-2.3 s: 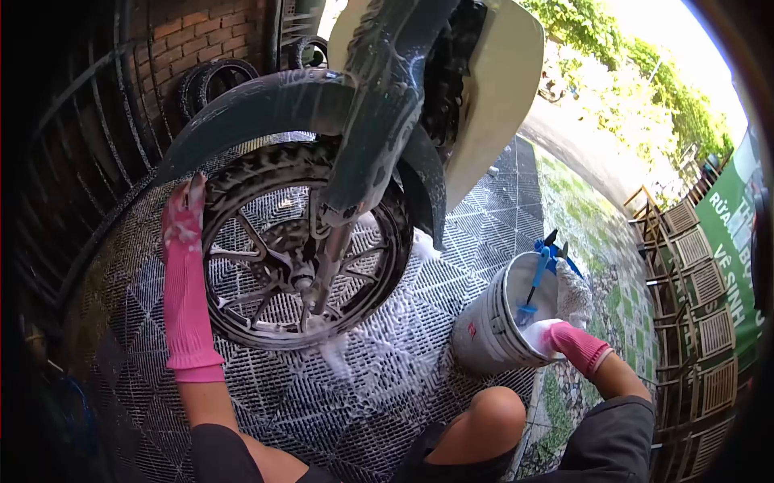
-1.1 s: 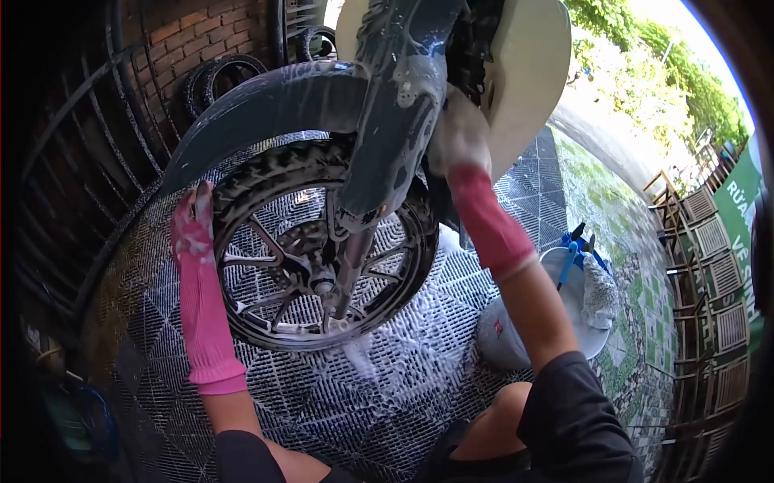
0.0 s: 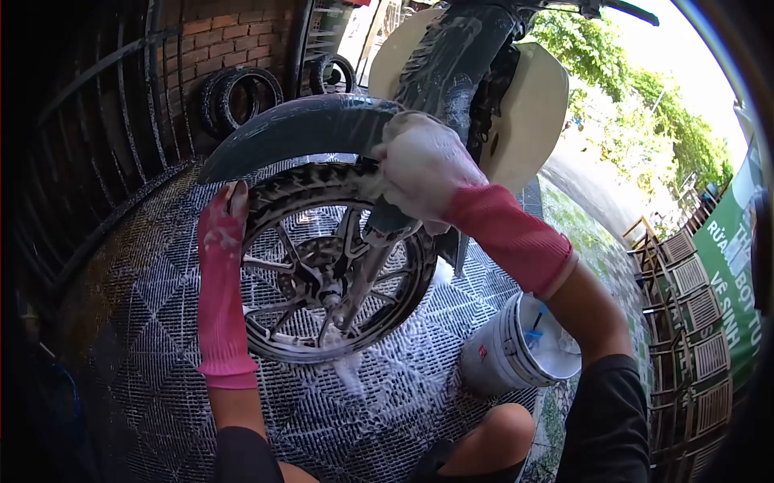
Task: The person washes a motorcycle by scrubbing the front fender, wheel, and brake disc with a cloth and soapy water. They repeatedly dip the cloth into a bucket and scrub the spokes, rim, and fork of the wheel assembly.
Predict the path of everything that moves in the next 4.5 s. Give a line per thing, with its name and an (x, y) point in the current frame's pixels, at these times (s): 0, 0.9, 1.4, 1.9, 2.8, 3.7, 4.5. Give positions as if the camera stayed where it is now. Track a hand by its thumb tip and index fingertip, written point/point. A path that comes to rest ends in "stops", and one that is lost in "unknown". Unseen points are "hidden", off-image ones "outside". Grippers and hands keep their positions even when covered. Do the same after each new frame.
soapy olive-grey cloth: (397, 151) (338, 99) (273, 131) (205, 152) (340, 311) (355, 269) (399, 296)
motorcycle front wheel: (329, 268) (329, 268) (329, 268) (329, 268) (329, 268) (329, 268) (344, 279)
left hand: (234, 196)/(229, 187) (220, 192)/(224, 183) (228, 194)/(227, 188) (243, 192)/(234, 183) (224, 209)/(228, 205) (234, 198)/(222, 204) (263, 260)/(261, 242)
right hand: (402, 155)/(399, 141) (254, 126)/(260, 117) (244, 123)/(270, 130) (244, 148)/(245, 143) (350, 306)/(350, 288) (378, 237)/(356, 237) (368, 301)/(387, 278)

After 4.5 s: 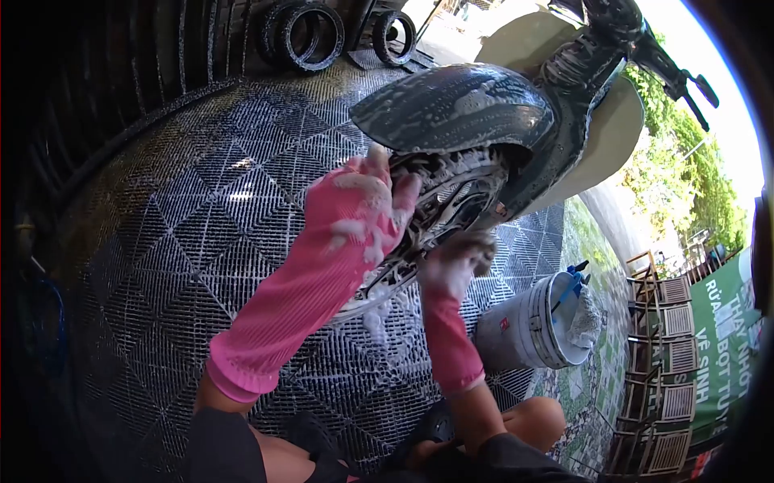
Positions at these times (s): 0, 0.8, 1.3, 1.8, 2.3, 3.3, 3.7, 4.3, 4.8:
soapy olive-grey cloth: (469, 251) (487, 223) (440, 272) (449, 263) (344, 296) (426, 228) (460, 310) (448, 276) (468, 252)
motorcycle front wheel: (417, 223) (409, 217) (402, 221) (397, 222) (396, 220) (393, 212) stops
left hand: (397, 178)/(379, 161) (393, 179)/(368, 141) (377, 162)/(358, 130) (377, 162)/(366, 147) (377, 165)/(361, 149) (391, 171)/(383, 132) (455, 292)/(461, 254) (430, 259)/(428, 262) (352, 159)/(344, 137)
right hand: (438, 250)/(460, 232) (500, 188)/(484, 180) (459, 251)/(444, 247) (430, 271)/(442, 255) (322, 320)/(333, 294) (452, 201)/(446, 175) (485, 267)/(467, 246) (460, 279)/(435, 278) (489, 243)/(478, 221)

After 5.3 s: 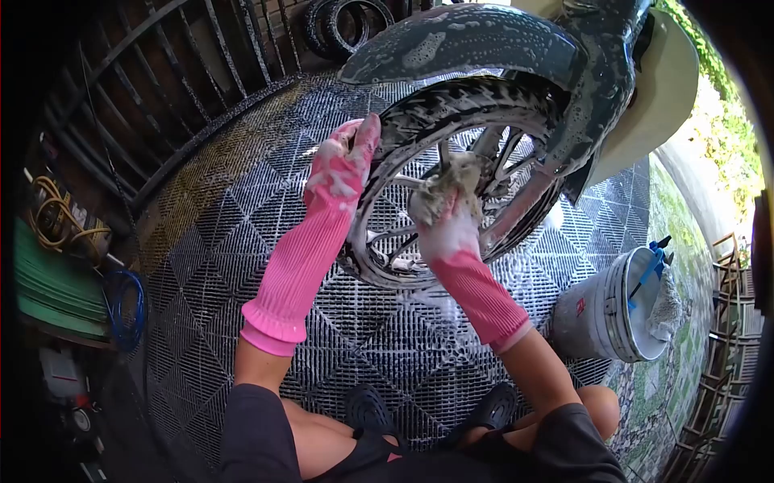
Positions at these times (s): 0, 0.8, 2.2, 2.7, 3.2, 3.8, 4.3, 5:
soapy olive-grey cloth: (450, 187) (458, 183) (426, 178) (437, 220) (393, 242) (397, 280) (381, 279) (449, 240)
motorcycle front wheel: (447, 184) (454, 188) (459, 194) (459, 194) (454, 195) (428, 185) (419, 183) (459, 196)
left hand: (364, 121)/(360, 130) (377, 119)/(364, 132) (387, 137)/(372, 135) (375, 132)/(375, 133) (376, 136)/(354, 130) (371, 132)/(335, 124) (363, 133)/(337, 121) (339, 154)/(389, 125)
right hand: (426, 201)/(445, 169) (446, 189)/(463, 191) (465, 177)/(457, 163) (430, 238)/(439, 214) (416, 207)/(409, 210) (389, 302)/(390, 278) (369, 303)/(368, 279) (443, 234)/(431, 228)

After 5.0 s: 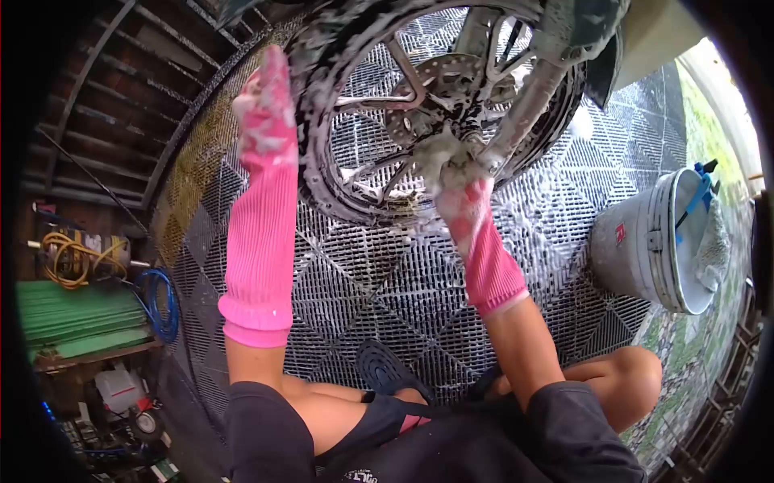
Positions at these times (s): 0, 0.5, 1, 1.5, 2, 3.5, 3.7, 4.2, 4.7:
soapy olive-grey cloth: (443, 163) (386, 173) (381, 159) (336, 135) (451, 198) (433, 191) (438, 128) (418, 161) (393, 190)
motorcycle front wheel: (441, 106) (417, 100) (373, 121) (382, 107) (402, 107) (425, 133) (427, 125) (423, 130) (402, 134)
left hand: (246, 104)/(277, 48) (269, 58)/(284, 62) (269, 75)/(279, 86) (264, 65)/(276, 77) (269, 56)/(283, 64) (250, 118)/(301, 82) (287, 125)/(309, 112) (299, 139)/(281, 120) (259, 151)/(258, 154)
right hand: (435, 157)/(417, 151) (397, 165)/(385, 149) (365, 164)/(363, 159) (313, 148)/(314, 138) (462, 218)/(448, 190) (455, 157)/(438, 140) (429, 165)/(412, 117) (405, 181)/(404, 148) (386, 212)/(389, 176)

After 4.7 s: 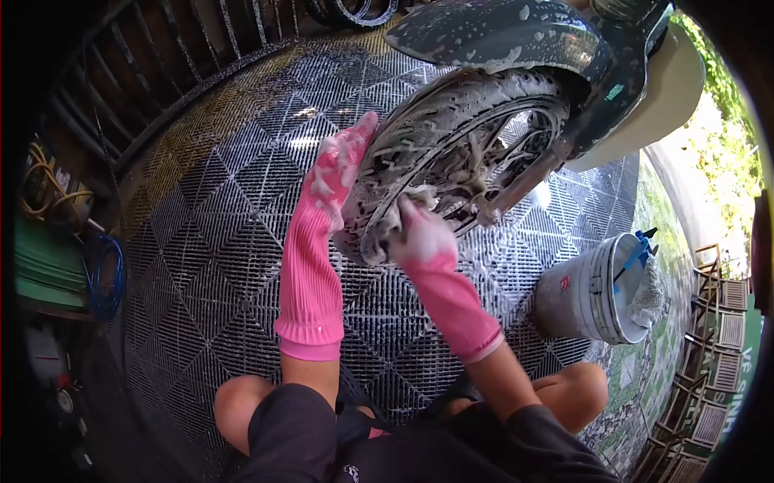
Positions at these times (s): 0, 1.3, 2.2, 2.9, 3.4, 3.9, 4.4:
soapy olive-grey cloth: (409, 211) (446, 168) (518, 148) (445, 212) (440, 182) (474, 160) (443, 181)
left hand: (331, 141)/(351, 140) (323, 147)/(337, 152) (349, 94)/(368, 123) (311, 183)/(328, 175) (343, 104)/(349, 125) (344, 100)/(350, 130) (346, 106)/(335, 131)
right hand: (400, 227)/(407, 200) (447, 185)/(450, 182) (515, 175)/(517, 156) (453, 217)/(458, 216) (448, 192)/(456, 185) (474, 146)/(487, 135) (459, 168)/(462, 165)

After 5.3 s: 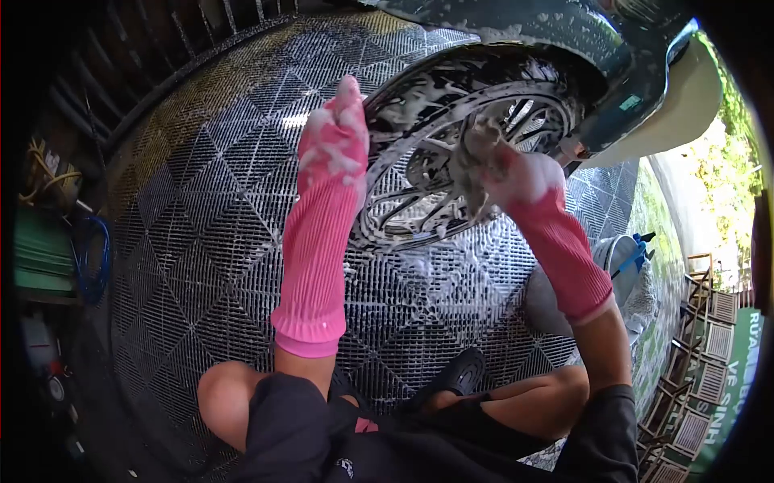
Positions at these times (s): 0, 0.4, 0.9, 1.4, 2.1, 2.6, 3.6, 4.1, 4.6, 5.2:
soapy olive-grey cloth: (478, 159) (445, 151) (445, 168) (457, 152) (446, 187) (566, 172) (376, 192) (418, 129) (383, 226) (526, 194)
motorcycle front wheel: (462, 151) (460, 145) (444, 146) (464, 164) (459, 151) (473, 148) (467, 136) (464, 141) (459, 138) (466, 133)
left hand: (339, 84)/(338, 115) (343, 70)/(334, 96) (303, 148)/(324, 160) (361, 79)/(342, 112) (328, 89)/(326, 100) (347, 77)/(348, 101) (342, 74)/(350, 103) (337, 83)/(335, 108) (346, 74)/(343, 105) (348, 68)/(346, 97)
right hand: (483, 163)/(488, 159) (455, 152)/(461, 124) (458, 188)/(467, 154) (464, 163)/(454, 159) (442, 205)/(446, 198) (559, 172)/(559, 170) (384, 172)/(377, 179) (457, 120)/(440, 116) (367, 236)/(369, 231) (524, 200)/(523, 195)

